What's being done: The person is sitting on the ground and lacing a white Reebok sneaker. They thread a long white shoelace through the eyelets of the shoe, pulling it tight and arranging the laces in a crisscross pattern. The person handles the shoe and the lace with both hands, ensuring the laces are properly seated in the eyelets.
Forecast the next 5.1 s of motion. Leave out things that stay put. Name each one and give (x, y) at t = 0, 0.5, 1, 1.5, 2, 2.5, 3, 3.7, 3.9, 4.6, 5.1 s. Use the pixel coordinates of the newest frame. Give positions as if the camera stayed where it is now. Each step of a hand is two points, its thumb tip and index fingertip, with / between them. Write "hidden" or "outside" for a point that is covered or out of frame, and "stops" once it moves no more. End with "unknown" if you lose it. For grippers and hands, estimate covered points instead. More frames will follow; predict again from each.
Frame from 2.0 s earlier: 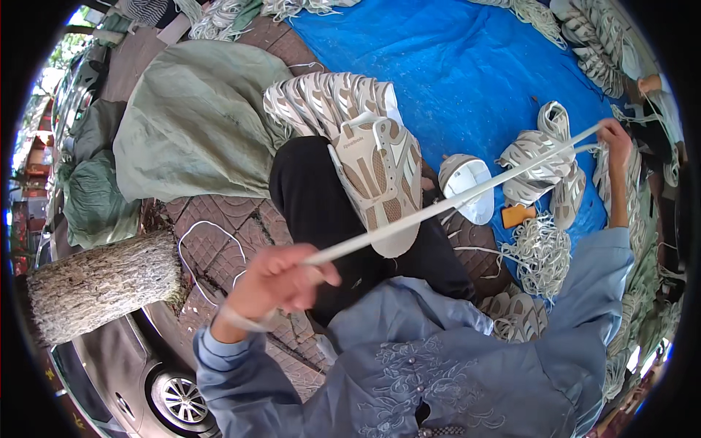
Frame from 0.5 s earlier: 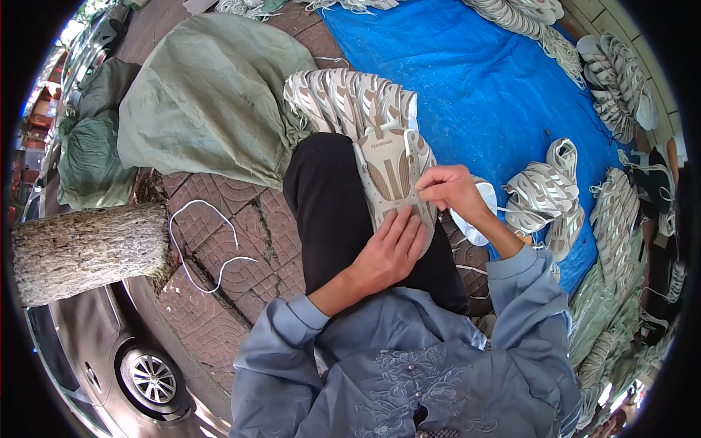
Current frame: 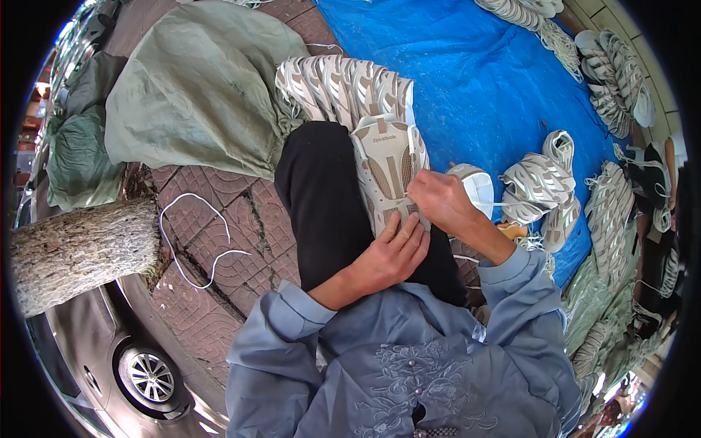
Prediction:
long flat white shoelace: (489, 204) (494, 198) (491, 200) (493, 200) (485, 197) (485, 194) (482, 200) (486, 199) (478, 199) (496, 196) (384, 189)
left hand: (409, 256)/(421, 234) (413, 254)/(424, 234) (415, 252)/(425, 233) (415, 248)/(426, 229) (410, 249)/(425, 230) (408, 251)/(424, 232) (412, 253)/(425, 237) (415, 252)/(429, 234) (414, 254)/(429, 235) (380, 197)/(383, 200) (213, 164)/(228, 158)
right hand: (417, 198)/(420, 195) (407, 203)/(411, 198) (415, 193)/(415, 191) (412, 188)/(410, 185) (407, 186)/(402, 187) (402, 193)/(396, 188) (382, 210)/(385, 205) (387, 204)/(390, 197) (384, 212)/(386, 205) (368, 192)/(372, 186) (407, 196)/(395, 165)

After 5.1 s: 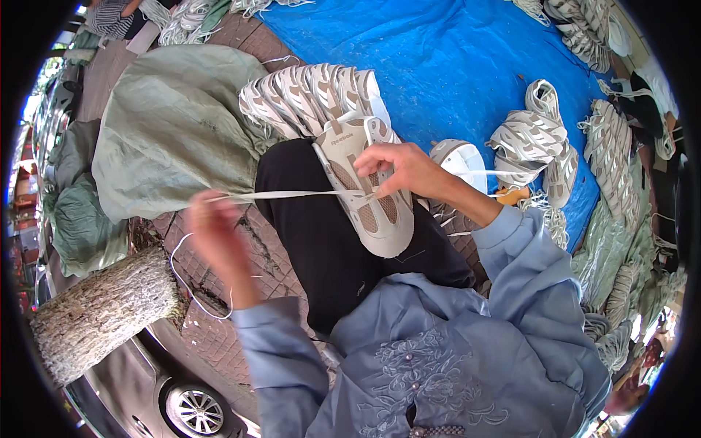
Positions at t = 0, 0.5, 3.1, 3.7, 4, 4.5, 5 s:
long flat white shoelace: (356, 193) (300, 207) (376, 163) (361, 200) (362, 203) (362, 198) (367, 199)
left hand: (194, 210)/(207, 201) (65, 296)/(67, 290) (66, 352)/(63, 340) (350, 200)/(351, 199) (354, 203)/(351, 205) (361, 210)/(358, 196) (355, 203)/(349, 186)
right hand: (381, 194)/(361, 166) (427, 208)/(420, 193) unknown

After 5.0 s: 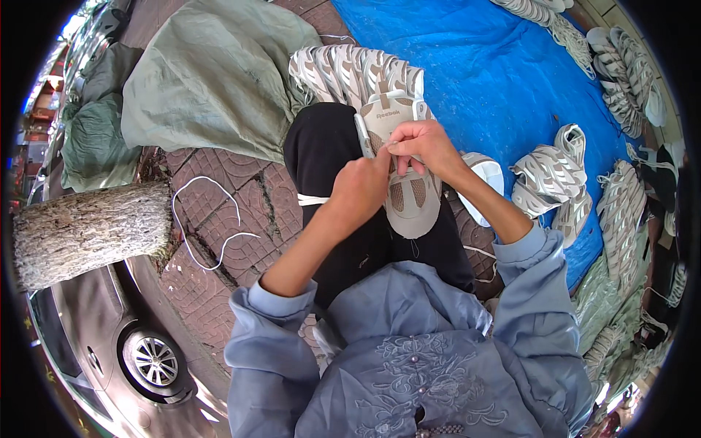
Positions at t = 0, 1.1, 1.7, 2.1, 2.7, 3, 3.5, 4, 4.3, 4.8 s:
white and beige Reebok sneaker: (402, 166) (393, 166) (389, 172) (389, 175) (391, 172) (395, 174) (394, 172) (392, 170) (389, 169) (384, 171)
long flat white shoelace: (396, 175) (392, 176) (389, 182) (386, 184) (389, 181) (390, 182) (394, 178) (403, 172) (416, 167) (405, 178)
left hand: (383, 176)/(382, 159) (372, 187)/(374, 171) (371, 197)/(367, 179) (370, 190)/(365, 184) (380, 188)/(372, 180) (391, 189)/(377, 179) (383, 173)/(376, 169) (376, 136)/(385, 143) (408, 156)/(406, 153) (404, 144)/(401, 153)
right hand: (392, 146)/(390, 153) (381, 151)/(383, 159) (380, 167)/(381, 170) (377, 165)/(379, 163) (381, 169)/(375, 166) (384, 169)/(379, 167) (382, 155)/(377, 153) (421, 185)/(414, 182) (428, 166)/(425, 162) (421, 180)/(423, 176)

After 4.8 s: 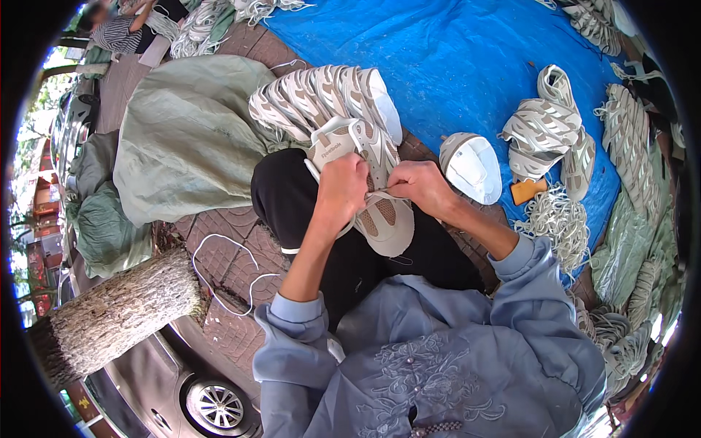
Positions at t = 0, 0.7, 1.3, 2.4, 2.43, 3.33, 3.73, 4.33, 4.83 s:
left hand: (364, 164)/(366, 173) (377, 170)/(378, 172) (378, 167)/(381, 172) (379, 163)/(385, 167) (379, 162)/(385, 166) (368, 180)/(371, 176) (376, 176)/(376, 177) (379, 176)/(375, 177) (363, 176)/(365, 171)
right hand: (394, 193)/(395, 188) (392, 190)/(397, 186) (392, 188)/(392, 186) (392, 184)/(384, 179) (393, 184)/(385, 177) (395, 190)/(396, 186) (396, 185)/(398, 182) (397, 182)/(399, 179) (392, 184)/(395, 176)

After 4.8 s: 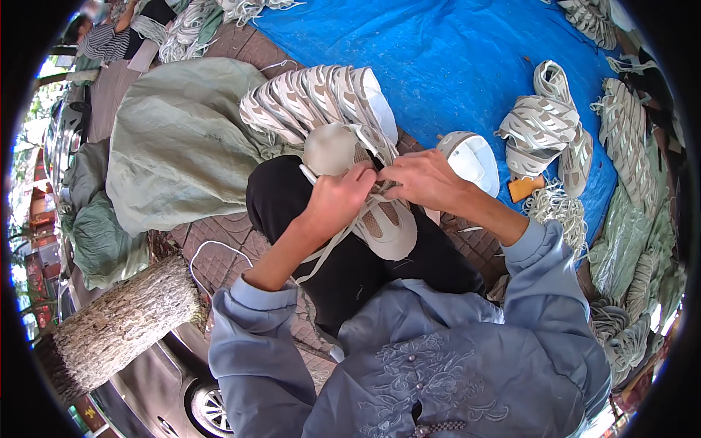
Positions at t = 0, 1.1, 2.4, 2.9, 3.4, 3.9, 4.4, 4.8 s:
long flat white shoelace: (376, 199) (356, 207) (364, 206) (367, 199) (379, 198) (371, 197) stops
left hand: (360, 183)/(362, 179) (313, 140)/(323, 129) (304, 161)/(307, 143) (145, 222)/(138, 200) (187, 221)/(185, 205) (348, 211)/(350, 193) stops
right hand: (390, 190)/(393, 182) (329, 183)/(328, 171) (350, 170)/(334, 159) (430, 28)/(409, 22) (432, 138)/(421, 131) (403, 190)/(401, 189) (400, 188)/(388, 178) (389, 198)/(379, 189)

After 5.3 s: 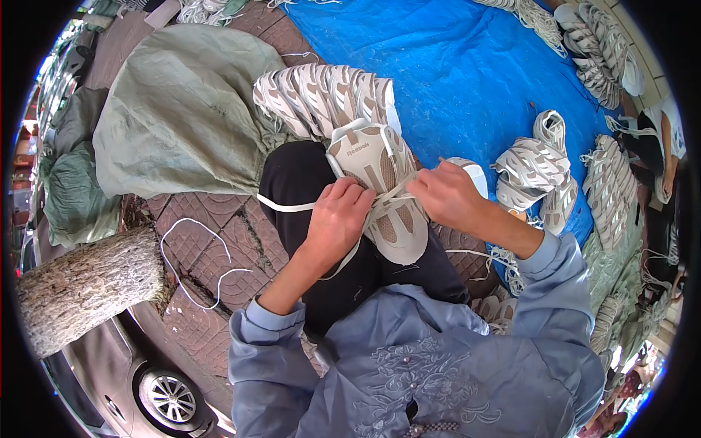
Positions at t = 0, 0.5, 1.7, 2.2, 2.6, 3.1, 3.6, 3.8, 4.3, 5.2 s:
left hand: (360, 210)/(372, 193) (355, 211)/(364, 192) (357, 227)/(355, 221) (340, 235)/(346, 222) (342, 217)/(344, 213) (359, 219)/(360, 218) (365, 221)/(365, 206) (362, 216)/(364, 208) (362, 224)/(367, 214) (358, 216)/(365, 200)
right hand: (425, 197)/(416, 187) (438, 202)/(438, 199) (495, 87)/(488, 87) (489, 104)/(486, 106) (494, 104)/(488, 105) (496, 90)/(491, 93) (496, 93)/(492, 94) (495, 96)/(491, 98) (499, 87)/(495, 89) (567, 56)/(571, 58)

